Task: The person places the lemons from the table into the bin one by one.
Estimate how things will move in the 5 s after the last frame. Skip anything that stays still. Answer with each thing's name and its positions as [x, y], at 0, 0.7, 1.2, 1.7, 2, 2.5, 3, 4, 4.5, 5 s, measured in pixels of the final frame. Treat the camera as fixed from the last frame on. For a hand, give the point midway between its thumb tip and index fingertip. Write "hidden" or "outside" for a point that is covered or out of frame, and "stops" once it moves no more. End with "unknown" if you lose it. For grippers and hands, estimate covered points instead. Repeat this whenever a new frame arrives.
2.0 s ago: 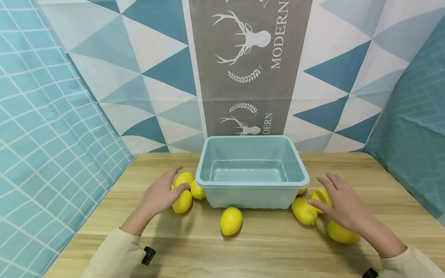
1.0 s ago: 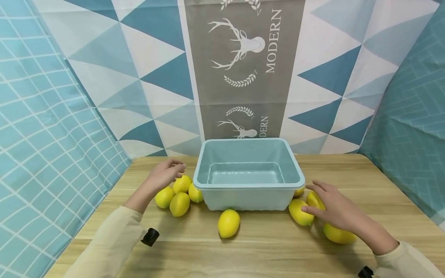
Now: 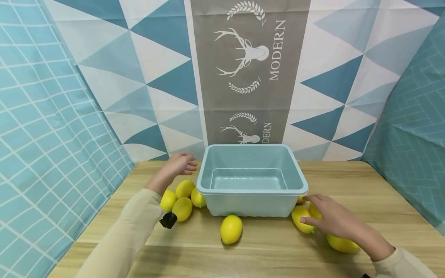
yellow lemon: [303, 219] [303, 219] [303, 219] [303, 219] [305, 221] [303, 225] [304, 228] [302, 234] [301, 234] [304, 232]
left hand: [189, 158] [200, 158] [200, 160] [201, 164] stops
right hand: [299, 212] [294, 214] [293, 217] [295, 221] [297, 224] [295, 231] [299, 234] [298, 241] stops

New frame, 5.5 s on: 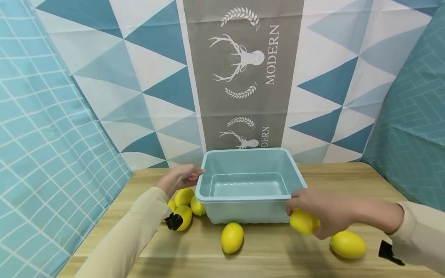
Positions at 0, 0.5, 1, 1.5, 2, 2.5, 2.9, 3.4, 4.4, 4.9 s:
yellow lemon: [305, 222] [305, 193] [299, 180] [295, 169] [291, 165] [282, 159] [274, 157] [268, 155] [262, 163] [264, 170]
right hand: [300, 229] [300, 201] [294, 186] [288, 174] [283, 170] [274, 163] [265, 160] [259, 158] [253, 167] [256, 174]

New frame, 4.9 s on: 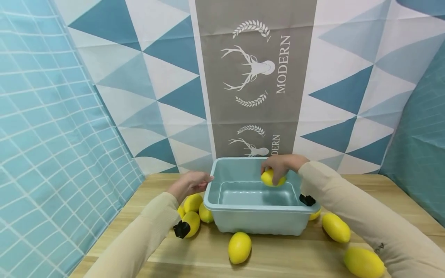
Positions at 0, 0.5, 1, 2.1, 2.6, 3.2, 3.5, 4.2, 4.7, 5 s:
yellow lemon: [273, 178] [276, 187] [267, 198] stops
right hand: [265, 181] [269, 182] [276, 171] [314, 182] [323, 199] [335, 216] [342, 233] [349, 256] [351, 265] [350, 269]

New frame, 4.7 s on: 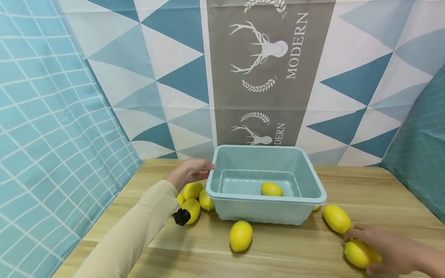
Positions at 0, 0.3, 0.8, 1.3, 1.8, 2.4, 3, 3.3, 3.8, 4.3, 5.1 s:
yellow lemon: [363, 254] [362, 255] [361, 256] [359, 247] [358, 239] [356, 226] [355, 220] [356, 218] [354, 209] [352, 203] [349, 191]
right hand: [355, 258] [354, 263] [353, 264] [352, 254] [351, 246] [349, 233] [348, 227] [349, 225] [348, 217] [347, 211] [343, 198]

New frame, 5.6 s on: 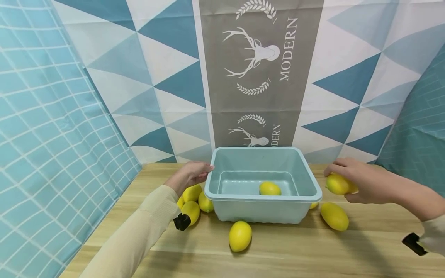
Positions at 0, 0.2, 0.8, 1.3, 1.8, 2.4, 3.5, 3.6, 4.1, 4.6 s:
yellow lemon: [341, 184] [339, 182] [333, 176] [322, 170] [314, 165] [302, 162] [293, 163] [291, 163] [283, 166] [282, 185]
right hand: [335, 190] [334, 188] [329, 183] [317, 176] [308, 170] [296, 167] [283, 168] [281, 169] [275, 169] [274, 167]

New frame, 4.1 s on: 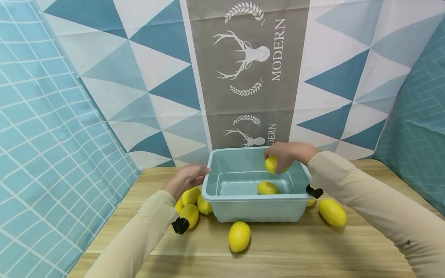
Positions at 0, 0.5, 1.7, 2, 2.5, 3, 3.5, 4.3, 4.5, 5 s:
yellow lemon: [273, 164] [273, 183] stops
right hand: [270, 168] [269, 166] [296, 168] [302, 171] [314, 182] [323, 194] [327, 203] [322, 211] [322, 214] [321, 223]

